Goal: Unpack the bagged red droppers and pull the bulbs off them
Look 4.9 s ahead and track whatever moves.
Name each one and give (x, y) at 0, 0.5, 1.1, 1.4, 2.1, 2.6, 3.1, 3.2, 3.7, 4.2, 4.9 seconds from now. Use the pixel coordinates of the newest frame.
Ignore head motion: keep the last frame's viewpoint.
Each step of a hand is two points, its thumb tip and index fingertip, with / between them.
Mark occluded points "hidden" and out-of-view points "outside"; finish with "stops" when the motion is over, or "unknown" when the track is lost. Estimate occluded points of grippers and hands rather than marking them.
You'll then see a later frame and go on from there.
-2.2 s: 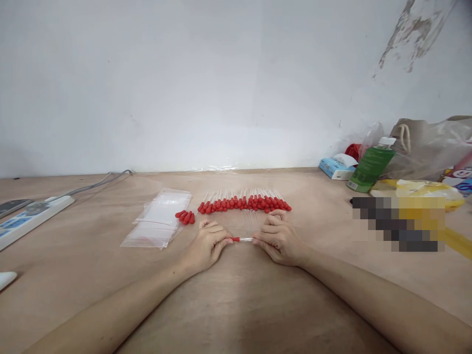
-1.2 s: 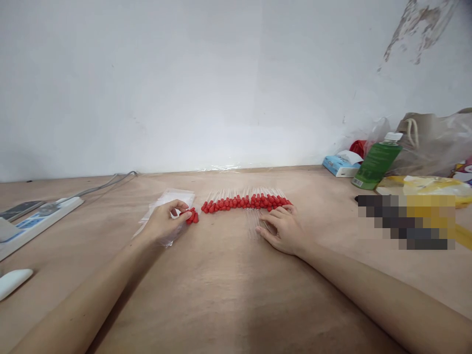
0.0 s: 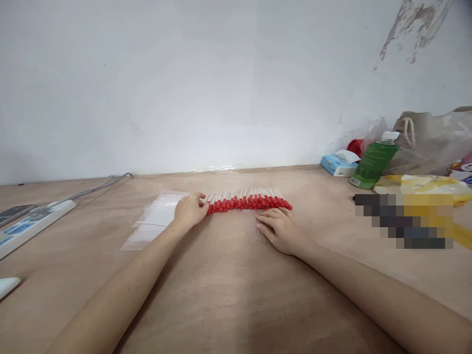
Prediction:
red dropper bulb: (202, 202) (225, 212) (238, 233) (239, 238) (184, 199) (180, 213) hidden hidden hidden hidden (177, 214)
clear dropper tube: (209, 195) (243, 206) (252, 233) (251, 238) (262, 214) (259, 226) hidden hidden hidden hidden hidden
red dropper bulb: hidden hidden hidden hidden hidden hidden hidden hidden (204, 207) (204, 198) (237, 234)
clear dropper tube: hidden hidden hidden hidden hidden hidden hidden hidden hidden (213, 182) (252, 233)
left hand: (207, 203)/(206, 198) (221, 213)/(221, 205) (239, 240)/(243, 229) (240, 239)/(241, 242) (185, 204)/(189, 197) (181, 208)/(177, 212) (187, 208)/(187, 206) (195, 212)/(198, 207) (204, 211)/(212, 212) (204, 205)/(205, 199) (226, 240)/(236, 236)
right hand: (259, 225)/(255, 219) (267, 216)/(266, 199) (254, 235)/(250, 232) (255, 239)/(252, 239) (272, 219)/(270, 220) (259, 230)/(259, 224) (260, 224)/(261, 214) (263, 219)/(263, 213) (266, 218)/(264, 213) (267, 216)/(261, 213) (256, 236)/(251, 227)

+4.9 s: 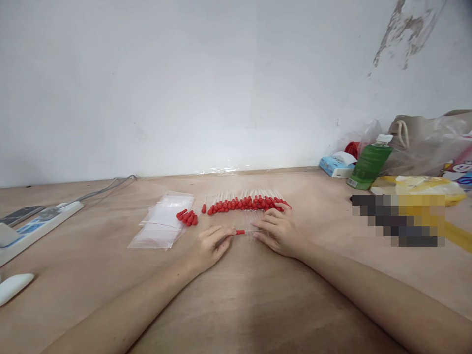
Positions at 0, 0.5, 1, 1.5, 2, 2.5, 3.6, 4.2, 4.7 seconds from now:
red dropper bulb: (238, 232) (240, 238) (241, 241) (211, 212) (184, 205) (186, 211) hidden hidden hidden
clear dropper tube: (252, 231) (252, 238) (252, 241) (262, 214) (261, 221) hidden hidden hidden hidden
red dropper bulb: (204, 208) (204, 208) (204, 208) (204, 208) (204, 208) (204, 208) (203, 199) (226, 230) (234, 241)
clear dropper tube: (206, 197) (206, 197) (206, 197) (206, 197) (206, 197) (206, 197) (214, 185) (246, 231) (247, 241)
left hand: (228, 238)/(237, 234) (239, 240)/(239, 241) (237, 241)/(237, 247) (211, 215)/(216, 208) (186, 208)/(181, 206) (190, 205)/(186, 209) (204, 203)/(202, 205) (227, 231)/(230, 231) (229, 241)/(234, 244)
right hand: (256, 234)/(252, 226) (254, 240)/(252, 239) (257, 243)/(256, 245) (269, 219)/(267, 218) (264, 220)/(262, 221) (256, 230)/(259, 223) (265, 217)/(268, 227) (262, 226)/(257, 219) (254, 244)/(252, 244)

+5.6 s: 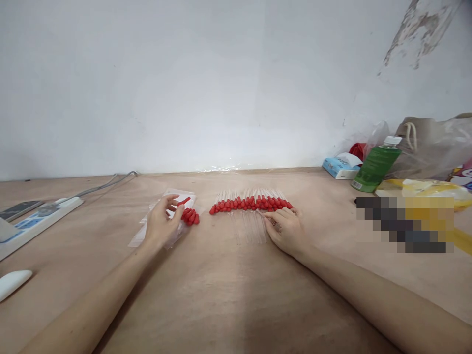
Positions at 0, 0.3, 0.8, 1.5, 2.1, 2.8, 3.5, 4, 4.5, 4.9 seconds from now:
red dropper bulb: hidden hidden hidden hidden (230, 204) (222, 211) (233, 234) (235, 237) (211, 213) (181, 196)
clear dropper tube: hidden hidden hidden hidden hidden (235, 200) (250, 231) (249, 239) (267, 212) (261, 224)
left hand: (184, 207)/(181, 198) (184, 208)/(180, 207) (193, 211)/(193, 212) (238, 228)/(239, 226) (238, 205)/(240, 203) (220, 218)/(222, 213) (227, 238)/(234, 235) (239, 241)/(240, 240) (206, 217)/(211, 212) (181, 199)/(176, 191)
right hand: (268, 218)/(265, 220) (266, 220)/(263, 222) (260, 224)/(261, 216) (261, 225)/(266, 234) (265, 220)/(263, 222) (257, 221)/(255, 216) (257, 233)/(253, 224) (255, 242)/(252, 241) (276, 216)/(270, 214) (265, 221)/(262, 222)

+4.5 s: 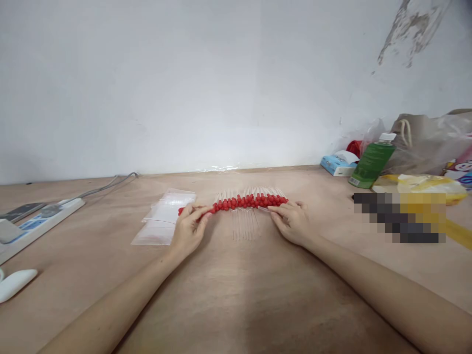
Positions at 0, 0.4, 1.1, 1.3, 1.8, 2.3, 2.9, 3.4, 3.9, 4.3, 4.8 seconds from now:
red dropper bulb: (211, 210) (181, 195) (182, 208) hidden hidden hidden hidden hidden hidden hidden hidden
clear dropper tube: (265, 208) (260, 221) hidden hidden hidden hidden hidden hidden hidden hidden hidden
red dropper bulb: hidden hidden hidden hidden (211, 200) (233, 221) (240, 232) (239, 235) (205, 209) (183, 199) hidden
clear dropper tube: hidden hidden hidden hidden (219, 192) (252, 220) (252, 232) (252, 235) (262, 210) (259, 224) hidden
left hand: (206, 214)/(211, 210) (182, 198)/(176, 190) (193, 202)/(190, 202) (213, 210)/(210, 203) (212, 201)/(212, 196) (227, 227)/(227, 214) (240, 234)/(242, 231) (234, 234)/(232, 239) (204, 213)/(209, 204) (185, 203)/(179, 194) (203, 211)/(198, 212)
right hand: (275, 213)/(269, 211) (264, 217)/(261, 219) (256, 232)/(254, 220) (256, 232)/(255, 217) (256, 235)/(253, 215) (259, 227)/(262, 199) (256, 233)/(252, 232) (260, 235)/(259, 236) (272, 216)/(267, 214) (259, 228)/(260, 221) (258, 235)/(255, 219)

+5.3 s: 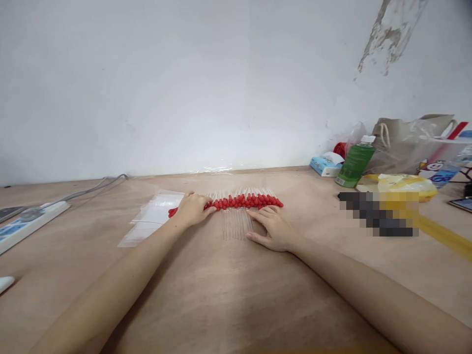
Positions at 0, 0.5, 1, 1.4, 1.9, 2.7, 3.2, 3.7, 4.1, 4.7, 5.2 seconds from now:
red dropper bulb: (207, 205) (199, 196) (225, 224) (229, 232) (221, 232) hidden hidden hidden hidden hidden hidden
clear dropper tube: hidden (209, 189) (244, 225) (242, 232) (245, 230) (250, 221) hidden hidden hidden hidden hidden
red dropper bulb: hidden hidden hidden hidden hidden hidden hidden hidden (222, 228) (227, 236) (210, 220)
clear dropper tube: hidden hidden hidden hidden hidden hidden hidden hidden (240, 226) (241, 236) (251, 215)
left hand: (216, 208)/(212, 207) (204, 196)/(205, 195) (224, 228)/(228, 224) (230, 234)/(233, 233) (221, 231)/(223, 236) (199, 214)/(197, 214) (203, 205)/(199, 213) unknown
right hand: (249, 236)/(246, 213) (249, 235)/(246, 212) (250, 229)/(247, 211) (249, 233)/(247, 234) (257, 228)/(252, 227) (251, 223)/(251, 220) (248, 229)/(251, 219) (250, 226)/(252, 213) (250, 232)/(249, 207) (247, 238)/(244, 238) (262, 217)/(255, 214)

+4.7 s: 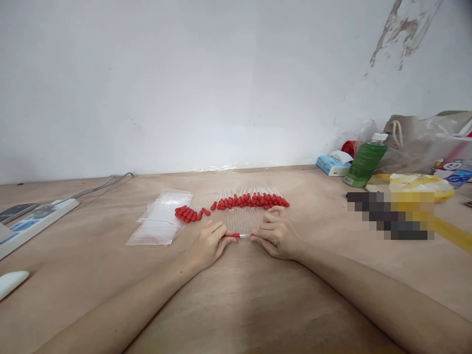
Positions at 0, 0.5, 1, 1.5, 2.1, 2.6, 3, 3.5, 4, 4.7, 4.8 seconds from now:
red dropper bulb: (233, 235) (216, 219) (195, 210) hidden hidden hidden hidden hidden hidden hidden hidden
clear dropper tube: (247, 235) (258, 214) (262, 219) hidden hidden hidden hidden hidden hidden hidden hidden
red dropper bulb: (214, 206) (214, 206) (214, 206) (214, 206) (212, 201) (223, 227) (231, 232) (233, 240) (191, 205) hidden hidden
clear dropper tube: hidden hidden (217, 196) (217, 196) (216, 190) (242, 223) (244, 232) (245, 240) (261, 210) (261, 222) hidden
left hand: (235, 236)/(232, 240) (213, 222)/(217, 216) (201, 211)/(201, 209) (208, 206)/(206, 209) (212, 199)/(208, 204) (223, 231)/(224, 223) (232, 233)/(234, 228) (228, 239)/(229, 242) (190, 210)/(194, 200) (212, 209)/(209, 205) (223, 204)/(219, 201)
right hand: (254, 238)/(251, 237) (268, 216)/(261, 213) (266, 215)/(262, 216) (256, 225)/(256, 216) (264, 215)/(264, 214) (258, 229)/(256, 206) (247, 232)/(244, 231) (254, 239)/(248, 239) (271, 215)/(266, 211) (264, 219)/(264, 219) (263, 217)/(264, 216)

